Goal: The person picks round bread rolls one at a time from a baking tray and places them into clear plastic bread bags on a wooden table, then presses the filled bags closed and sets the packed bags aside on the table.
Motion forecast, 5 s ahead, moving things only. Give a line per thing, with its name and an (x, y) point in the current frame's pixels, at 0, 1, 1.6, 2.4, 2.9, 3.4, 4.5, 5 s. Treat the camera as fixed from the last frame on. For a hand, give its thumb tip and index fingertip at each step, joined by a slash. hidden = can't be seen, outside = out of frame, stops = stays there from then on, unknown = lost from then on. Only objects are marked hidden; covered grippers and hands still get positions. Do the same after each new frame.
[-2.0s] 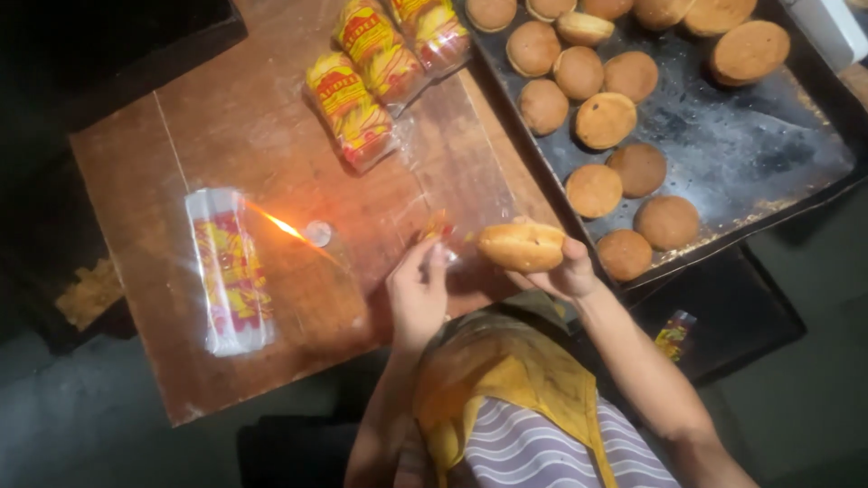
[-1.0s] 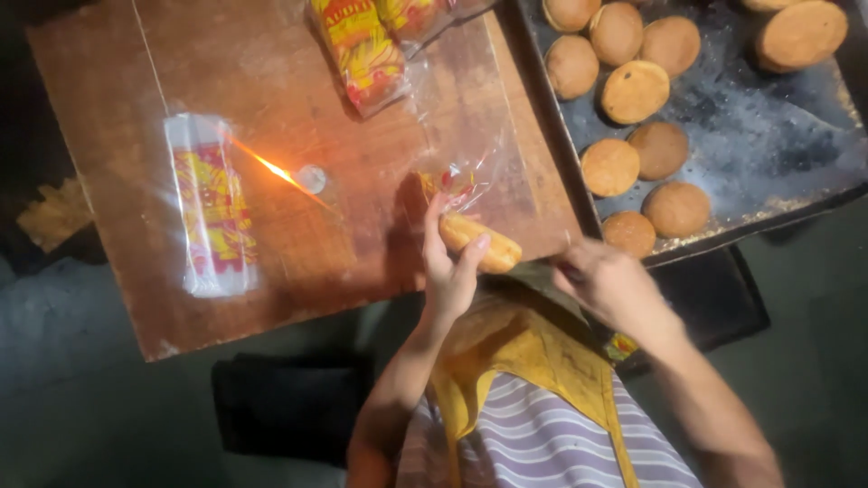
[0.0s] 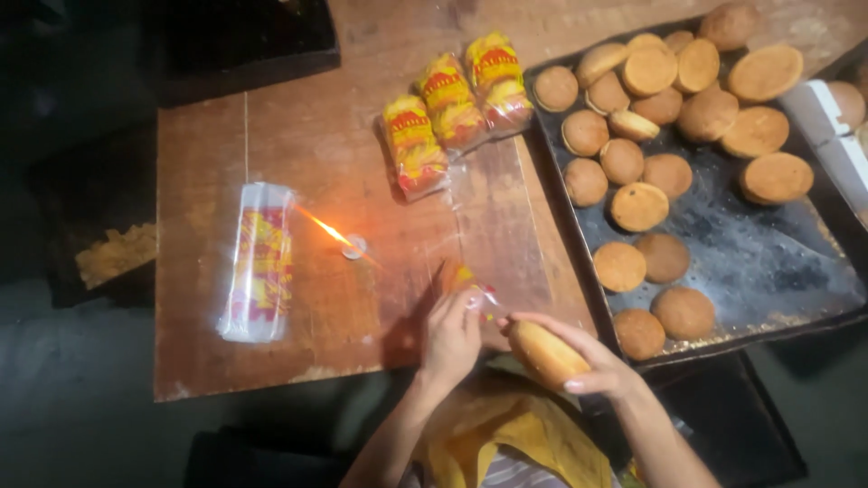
clear printed plastic bread bag: (469, 291) (544, 314) (537, 291) (521, 315) (530, 321) (574, 296) (552, 300) (551, 310)
round golden bread roll: (633, 125) (633, 125) (633, 125) (633, 125) (633, 125) (633, 125) (613, 273) hidden
left hand: (473, 302)/(479, 289) (582, 349)/(592, 342) (530, 299)/(512, 279) (543, 351)/(547, 331) (576, 371)/(586, 363) (535, 305)/(534, 298) (526, 297)/(527, 292) (567, 324)/(570, 321)
right hand: (561, 380)/(511, 315) (532, 333)/(513, 323) (623, 282)/(617, 244) (514, 371)/(491, 349) (502, 364)/(491, 360) (612, 234)/(607, 232) (628, 300)/(626, 271) (543, 343)/(537, 340)

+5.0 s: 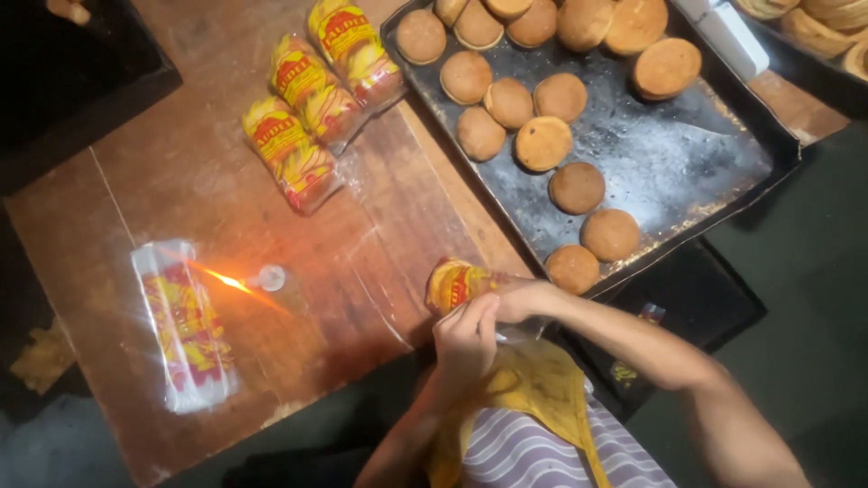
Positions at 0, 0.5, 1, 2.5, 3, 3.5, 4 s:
clear printed plastic bread bag: (472, 291) (466, 281) (476, 281) (456, 292) (486, 272) (468, 273) (466, 280)
round golden bread roll: (509, 5) (509, 5) (486, 22) (479, 314) (571, 220) (511, 166) (511, 166)
large domed bread roll: hidden outside outside hidden hidden outside (584, 28)
left hand: (486, 306)/(489, 301) (437, 299)/(435, 295) (442, 289)/(437, 293) (481, 319)/(471, 298) (495, 268)/(492, 263) (460, 316)/(456, 305) (447, 283)/(458, 292)
right hand: (476, 324)/(471, 321) (521, 81)/(508, 59) (490, 47)/outside (518, 300)/(526, 292) (568, 234)/(573, 204) outside (619, 35)/(556, 41)

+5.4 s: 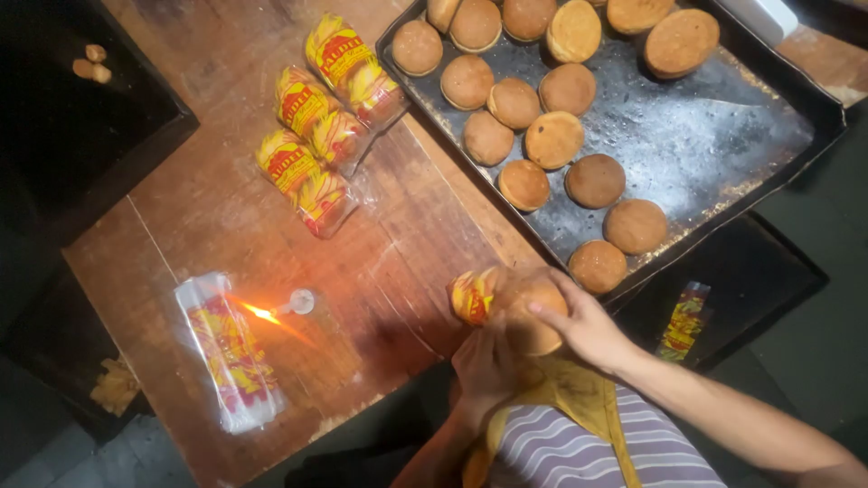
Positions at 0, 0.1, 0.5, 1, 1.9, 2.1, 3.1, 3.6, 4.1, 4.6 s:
clear printed plastic bread bag: (488, 301) (490, 299) (482, 304) (462, 286) (468, 305) (471, 314) (461, 309) (464, 329) (442, 359) (452, 366)
round flat-bottomed bread roll: (442, 11) (442, 11) (442, 11) (435, 14) (541, 165) (535, 223) (491, 337) (480, 335) (457, 383) (462, 385)
left hand: (530, 343)/(507, 313) (526, 337)/(513, 315) (479, 328)/(473, 315) (422, 309)/(421, 306) (449, 338)/(444, 320) (449, 339)/(451, 328) (467, 339)/(471, 337) (465, 379)/(462, 375) (416, 398)/(422, 395) (416, 361)/(431, 336)
right hand: (533, 305)/(535, 273) (524, 308)/(525, 263) (503, 314)/(496, 311) (438, 25)/(417, 1) (541, 204)/(518, 158) (562, 248)/(513, 167) (496, 369)/(479, 293) (523, 356)/(509, 314) (494, 372)/(503, 369) (443, 337)/(447, 319)

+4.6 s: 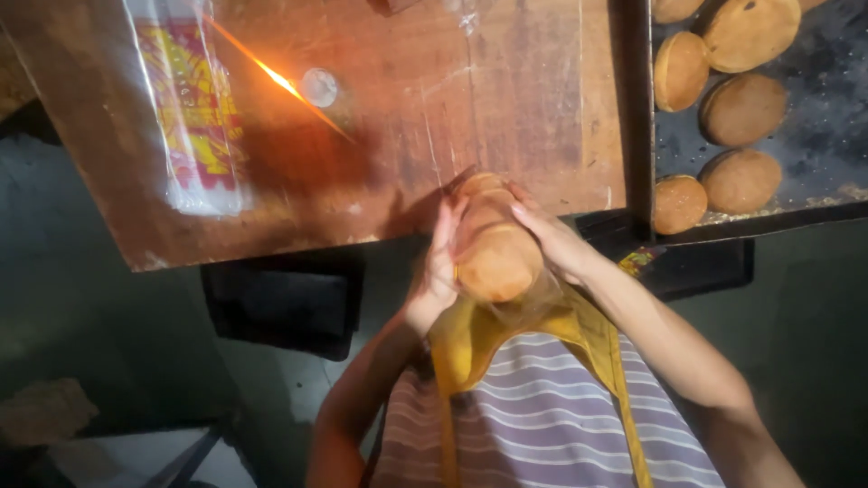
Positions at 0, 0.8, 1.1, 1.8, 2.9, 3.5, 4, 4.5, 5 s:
clear printed plastic bread bag: (494, 240) (476, 227) (484, 230) (481, 225) (495, 255) (494, 235) (484, 223) (483, 235) (477, 225)
round flat-bottomed bread roll: (498, 263) (476, 230) (487, 242) hidden (499, 261) (495, 239) (492, 233) (496, 240) hidden
left hand: (453, 219)/(473, 197) (424, 241)/(407, 189) (451, 231)/(447, 234) (442, 255)/(447, 254) (469, 282)/(463, 286) (458, 262)/(508, 192) (500, 276)/(512, 208) (510, 266)/(512, 210) (510, 241)/(525, 214)
right hand: (514, 208)/(506, 188) (532, 222)/(541, 213) (518, 235)/(533, 224) (513, 241)/(519, 205) (532, 224)/(554, 223) (566, 207)/(557, 209) (503, 295)/(494, 246) (506, 228)/(489, 211) (542, 288)/(512, 263)

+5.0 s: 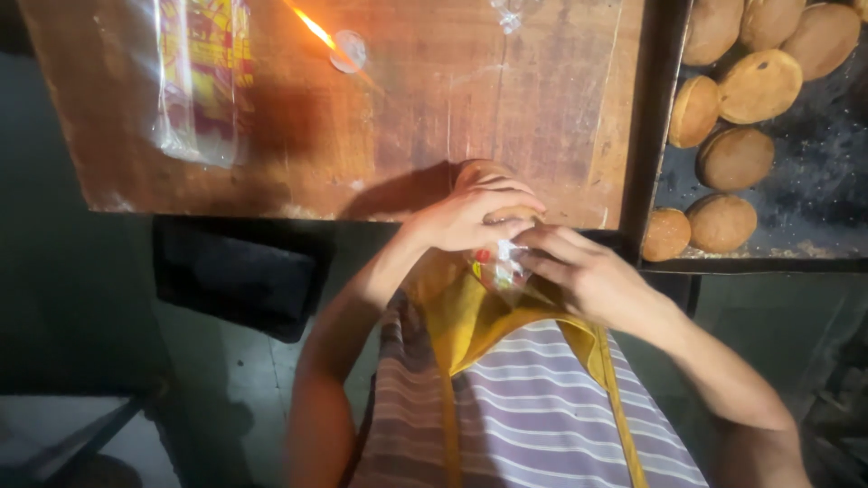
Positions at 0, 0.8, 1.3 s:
left hand: (521, 239)/(540, 215) (509, 249)/(537, 210) (505, 252)/(512, 234)
right hand: (550, 288)/(525, 259) (513, 278)/(514, 269) (515, 241)/(515, 234)

